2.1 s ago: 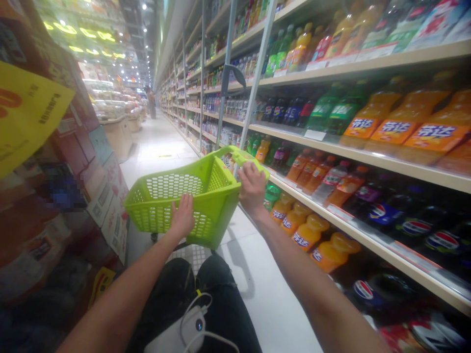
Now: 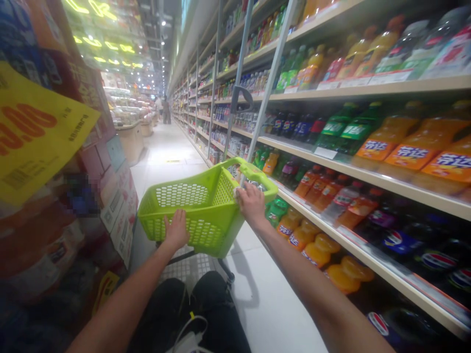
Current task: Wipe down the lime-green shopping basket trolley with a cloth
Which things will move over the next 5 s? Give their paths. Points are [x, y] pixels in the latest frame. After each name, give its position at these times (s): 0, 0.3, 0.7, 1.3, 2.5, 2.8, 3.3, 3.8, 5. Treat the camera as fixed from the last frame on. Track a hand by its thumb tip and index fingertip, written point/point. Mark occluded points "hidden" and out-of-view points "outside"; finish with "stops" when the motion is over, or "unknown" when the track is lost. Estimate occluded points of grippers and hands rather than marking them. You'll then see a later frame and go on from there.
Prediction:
lime-green shopping trolley: [205, 209] [204, 211] [203, 214] [204, 215] [200, 216] stops
small white cloth: [238, 191] [233, 196] [254, 189] [221, 201] hidden hidden hidden hidden hidden
left hand: [186, 232]/[185, 211] [183, 235]/[185, 213] [183, 238]/[186, 216] [182, 239]/[185, 217] [143, 223]/[142, 211] [160, 224]/[160, 212] [160, 224]/[164, 212] [176, 220]/[177, 211] [176, 221]/[179, 211]
right hand: [239, 197]/[236, 188] [233, 206]/[228, 197] [253, 195]/[250, 187] [224, 208]/[217, 202] [202, 214]/[200, 203] [203, 218]/[202, 212] [200, 222]/[199, 210] stops

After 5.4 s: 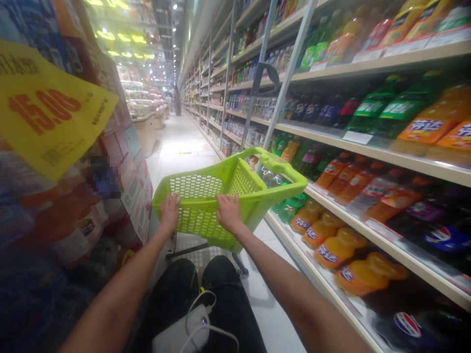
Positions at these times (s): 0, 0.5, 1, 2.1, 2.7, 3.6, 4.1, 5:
lime-green shopping trolley: [216, 203] [219, 203] [218, 202] [219, 202] [220, 202] [220, 201] [224, 202] [223, 194]
small white cloth: hidden [205, 196] hidden [224, 194] [244, 189] [246, 189] [253, 184] hidden
left hand: [178, 204]/[180, 195] [199, 206]/[199, 193] [189, 216]/[184, 197] [191, 219]/[190, 199] [202, 219]/[202, 199] [199, 219]/[198, 199] [192, 219]/[190, 200] [180, 224]/[175, 205]
right hand: [218, 209]/[216, 195] [205, 208]/[202, 194] [188, 205]/[187, 196] [217, 202]/[216, 197] [243, 198]/[238, 194] [248, 197]/[241, 191] [253, 193]/[246, 187] [229, 196]/[222, 190]

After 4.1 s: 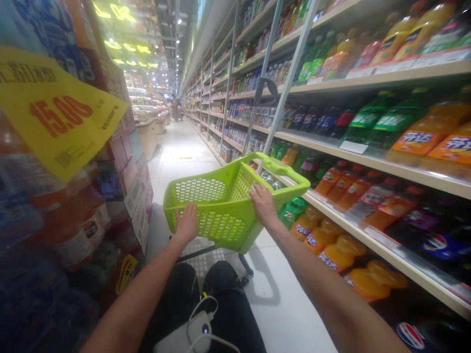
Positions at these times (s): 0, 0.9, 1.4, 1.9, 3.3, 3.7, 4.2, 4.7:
lime-green shopping trolley: [226, 206] [225, 199] [227, 196] [226, 195] [218, 199] [219, 199] [220, 197] [214, 196]
small white cloth: [255, 189] hidden hidden hidden [226, 207] [224, 220] [220, 215] [216, 210]
left hand: [194, 223]/[193, 204] [182, 228]/[178, 208] [191, 231]/[188, 212] [192, 224]/[193, 217] [195, 235]/[194, 217] [200, 235]/[203, 218] [199, 229]/[204, 214] [192, 231]/[197, 214]
right hand: [255, 198]/[248, 192] [231, 200]/[224, 194] [213, 206]/[207, 200] [216, 208]/[211, 201] [229, 214]/[223, 207] [228, 228]/[220, 219] [236, 219]/[230, 212] [217, 217]/[212, 210]

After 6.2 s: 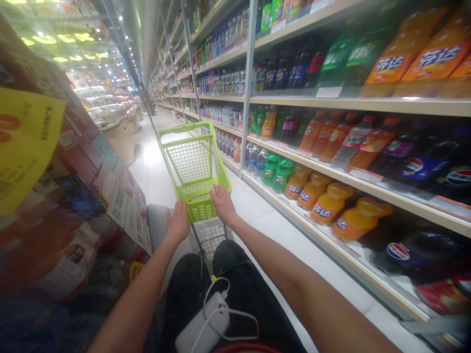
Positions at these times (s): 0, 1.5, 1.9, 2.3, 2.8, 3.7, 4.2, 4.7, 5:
lime-green shopping trolley: [195, 178] [192, 176] [190, 176] [188, 175] [188, 174] [193, 173] [197, 171] stops
small white cloth: [213, 191] [213, 188] [216, 186] [185, 201] [193, 202] [204, 206] [215, 198] [223, 189] [224, 205]
left hand: [185, 221]/[185, 203] [189, 219]/[188, 200] [182, 217]/[179, 198] [175, 218]/[176, 199] [178, 215]/[179, 197] [193, 213]/[196, 196] [204, 212]/[207, 196] [208, 209]/[213, 194] [210, 211]/[216, 196]
right hand: [214, 199]/[208, 192] [215, 196]/[209, 189] [216, 193]/[209, 187] [189, 213]/[180, 210] [197, 214]/[188, 211] [207, 217]/[200, 214] [219, 208]/[211, 204] [226, 200]/[218, 194] [227, 211]/[220, 207]

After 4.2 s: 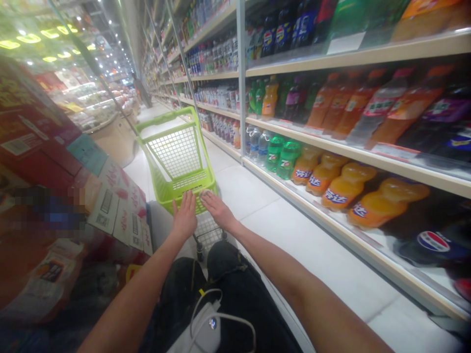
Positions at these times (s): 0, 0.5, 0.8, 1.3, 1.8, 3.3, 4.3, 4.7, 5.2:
lime-green shopping trolley: [180, 168] [179, 166] [181, 166] [179, 166] [179, 169] [176, 176] [184, 174] [185, 179] [186, 182]
small white cloth: [204, 196] [212, 186] [215, 202] [209, 202] [198, 200] [203, 187] [217, 183] [230, 179] [225, 195]
left hand: [191, 214]/[194, 195] [195, 210]/[200, 192] [198, 212]/[204, 194] [189, 212]/[194, 194] [182, 213]/[186, 196] [176, 220]/[174, 202] [195, 213]/[199, 201] [214, 220]/[215, 204] [204, 207]/[209, 187]
right hand: [209, 207]/[200, 203] [215, 198]/[206, 192] [219, 209]/[210, 205] [211, 211]/[204, 208] [201, 212]/[193, 208] [205, 191]/[199, 186] [220, 185]/[213, 179] [233, 183]/[225, 177] [230, 196]/[222, 187]

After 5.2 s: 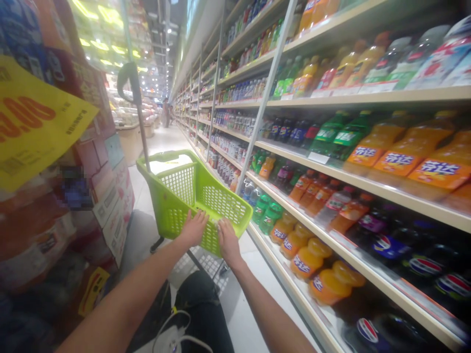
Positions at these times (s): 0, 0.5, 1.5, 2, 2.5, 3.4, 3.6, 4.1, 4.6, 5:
lime-green shopping trolley: [194, 205] [193, 206] [192, 215] [194, 217] [195, 217] [194, 217] [196, 217] [197, 214] stops
small white cloth: [220, 227] [245, 228] [223, 218] [201, 214] hidden hidden hidden [191, 201] [199, 206] [193, 204]
left hand: [201, 230]/[210, 216] [185, 218]/[194, 204] [168, 226]/[176, 207] [165, 223]/[172, 206] [156, 221]/[162, 202] [147, 218]/[157, 202] [149, 218]/[159, 201] [160, 213]/[169, 197] [168, 215]/[176, 202] [174, 218]/[181, 205]
right hand: [223, 229]/[219, 220] [250, 231]/[248, 220] [224, 227]/[220, 216] [202, 221]/[197, 211] [198, 219]/[198, 206] [175, 212]/[168, 200] [178, 211]/[176, 197] [190, 212]/[185, 201] [197, 215]/[192, 205] [195, 216]/[188, 205]

